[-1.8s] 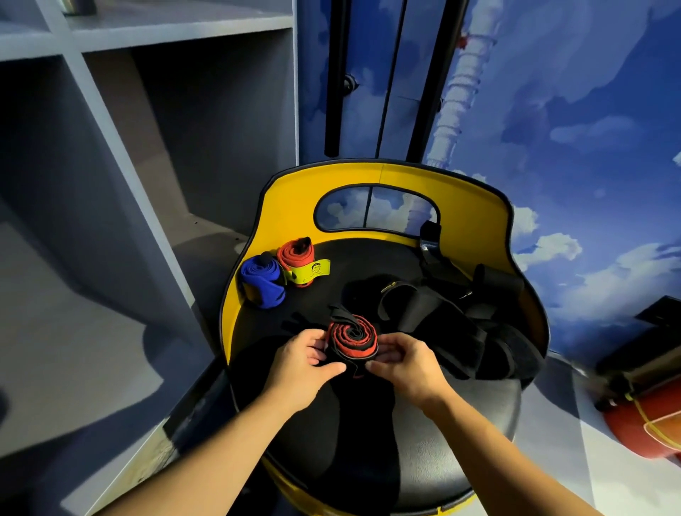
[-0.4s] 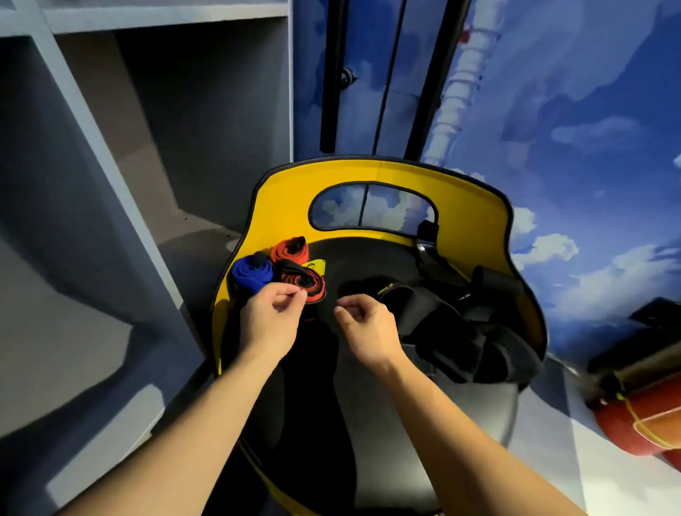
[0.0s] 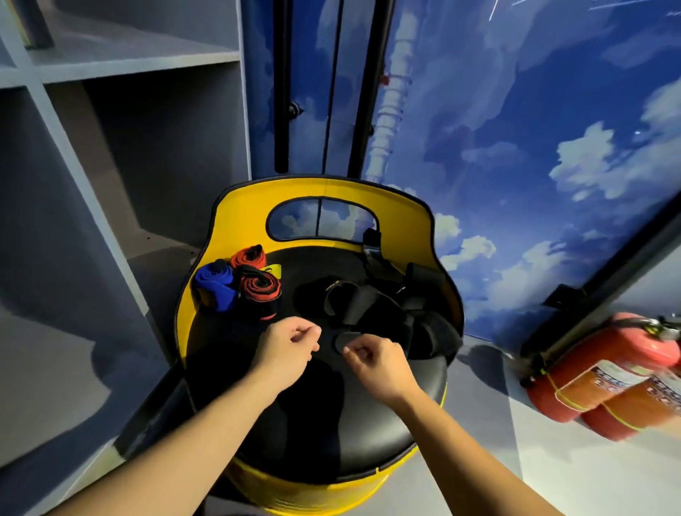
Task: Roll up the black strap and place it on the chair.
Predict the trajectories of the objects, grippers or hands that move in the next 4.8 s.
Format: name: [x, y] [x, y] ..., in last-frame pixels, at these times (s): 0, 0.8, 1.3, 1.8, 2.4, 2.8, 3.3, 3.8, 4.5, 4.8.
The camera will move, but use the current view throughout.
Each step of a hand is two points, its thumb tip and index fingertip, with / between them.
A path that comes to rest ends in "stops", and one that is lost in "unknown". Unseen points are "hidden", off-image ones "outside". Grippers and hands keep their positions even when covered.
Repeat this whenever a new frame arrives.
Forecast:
black strap with yellow logo: [351, 303] [380, 301] [358, 262] [377, 238] [388, 205] [405, 220] [368, 189] [425, 201] hidden outside
left hand: [315, 330]/[319, 336] [315, 278]/[318, 277] [345, 232]/[341, 224] [363, 198]/[365, 192] [397, 30]/[443, 60] outside outside outside unknown
right hand: [346, 350]/[347, 356] [326, 284]/[338, 296] [384, 212]/[378, 216] [412, 151]/[402, 156] [465, 47]/[447, 63] [396, 19]/[380, 17] [451, 77]/[431, 65] outside unknown

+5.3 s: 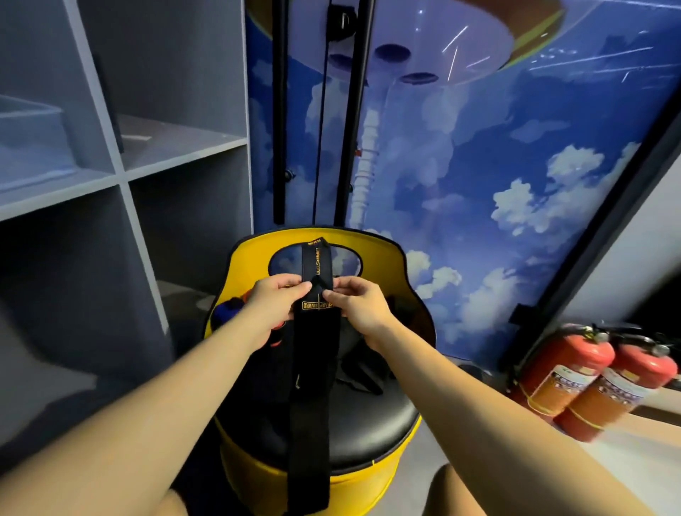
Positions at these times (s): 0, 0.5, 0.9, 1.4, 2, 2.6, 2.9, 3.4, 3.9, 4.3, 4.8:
black strap with yellow logo: [313, 378] [307, 359] [302, 362] [306, 358] [304, 347] [300, 346] [300, 348] [302, 345] [306, 324] [299, 303] [297, 260]
black strap with yellow logo: hidden [348, 290] [348, 290] [352, 294] [349, 297] [343, 285] [344, 287] [354, 278] [376, 242] [375, 241] [377, 261]
left hand: [311, 283]/[306, 277] [302, 293]/[293, 287] [291, 302]/[283, 296] [299, 299]/[290, 293] [299, 297]/[291, 293] [293, 293]/[286, 289] [291, 292]/[285, 287] [294, 289]/[289, 283] [300, 261]/[294, 254] [292, 217]/[286, 204] [292, 141]/[285, 122]
right hand: [323, 296]/[326, 291] [340, 306]/[338, 306] [364, 317]/[364, 315] [362, 323]/[357, 318] [355, 303]/[353, 298] [356, 284]/[350, 267] [359, 286]/[355, 266] [362, 260]/[369, 252] [386, 199]/[383, 192] [387, 159]/[379, 162] [377, 124]/[364, 118]

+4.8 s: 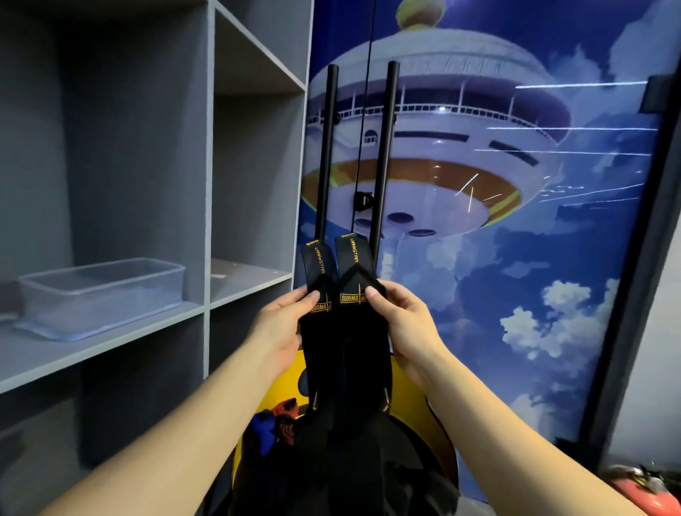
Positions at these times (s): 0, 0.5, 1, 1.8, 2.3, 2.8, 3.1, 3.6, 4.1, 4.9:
black strap with yellow logo: [319, 372] [320, 375] [329, 387] [345, 391] [361, 399] [348, 386] [350, 391] [348, 429] [342, 495] [327, 460]
black strap with yellow logo: [360, 372] [339, 370] [343, 382] [355, 387] [369, 397] [355, 387] [358, 392] [355, 429] [347, 495] [332, 460]
left hand: [321, 298]/[318, 284] [320, 286]/[330, 276] [328, 287]/[334, 279] [339, 301]/[349, 299] [346, 312]/[363, 291] [339, 300]/[343, 293] [340, 305]/[339, 300] [339, 321]/[342, 321] [329, 397]/[328, 395] [322, 404]/[320, 405]
right hand: [368, 291]/[362, 286] [352, 289]/[351, 277] [351, 291]/[360, 274] [368, 295]/[369, 294] [356, 293]/[355, 288] [365, 297]/[365, 295] [373, 305]/[371, 299] [378, 325]/[373, 317] [357, 395]/[356, 389] [340, 409]/[345, 411]

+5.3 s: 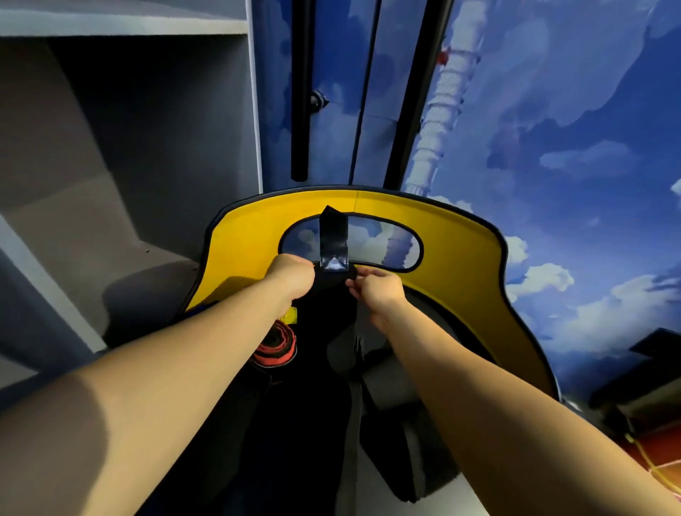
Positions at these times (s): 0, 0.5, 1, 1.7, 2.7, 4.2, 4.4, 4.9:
black strap with yellow logo: [322, 362] [321, 389] [329, 484] [327, 481] [336, 492] [336, 477] [335, 474] [335, 460]
black strap with yellow logo: [329, 362] [328, 390] [333, 484] [331, 481] [340, 492] [339, 477] [339, 474] [338, 460]
left hand: [306, 270]/[311, 271] [313, 286]/[323, 281] [291, 497]/[302, 477] outside outside outside outside outside
right hand: [359, 286]/[354, 275] [366, 314]/[359, 292] [355, 495]/[349, 462] outside outside outside outside outside

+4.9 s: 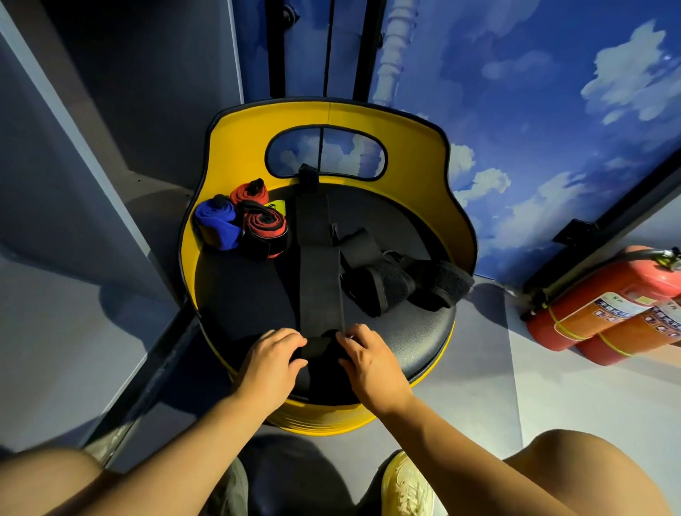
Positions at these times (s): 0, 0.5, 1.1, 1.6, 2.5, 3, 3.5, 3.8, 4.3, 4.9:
left hand: [304, 361]/[305, 341] [301, 342]/[301, 332] [305, 347]/[301, 319] [305, 345]/[296, 331] [306, 310]/[303, 313] [303, 335]/[293, 321] [306, 314]/[301, 319] [311, 339]/[298, 318] [299, 321]/[294, 343] [300, 317]/[287, 303]
right hand: [341, 360]/[339, 334] [340, 346]/[348, 337] [341, 348]/[343, 314] [340, 350]/[349, 344] [334, 335]/[336, 308] [335, 340]/[344, 326] [334, 315]/[344, 322] [336, 344]/[341, 315] [333, 329]/[342, 320] [334, 313]/[338, 305]

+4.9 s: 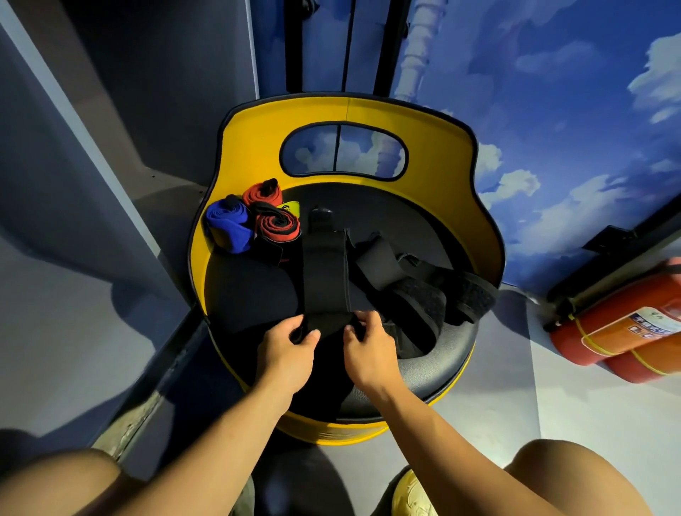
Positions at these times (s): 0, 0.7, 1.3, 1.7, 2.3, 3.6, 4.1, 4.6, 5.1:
black strap with yellow logo: [326, 304] [327, 309] [328, 307] [329, 312] [327, 303] [323, 302] [325, 311] [323, 292] [329, 285]
black strap with yellow logo: [328, 304] [329, 309] [330, 307] [331, 312] [329, 303] [325, 302] [327, 311] [325, 292] [331, 285]
left hand: [313, 328]/[299, 312] [310, 322]/[303, 320] [318, 344]/[306, 320] [312, 331]/[304, 321] [310, 307]/[304, 306] [305, 318]/[301, 306] [312, 336]/[299, 309] [309, 287]/[299, 289] [319, 284]/[311, 279]
right hand: [349, 325]/[353, 316] [346, 324]/[353, 327] [346, 331]/[358, 327] [341, 340]/[352, 321] [343, 303]/[355, 300] [333, 326]/[340, 297] [336, 342]/[344, 302] [330, 295]/[337, 292] [341, 285]/[339, 277]

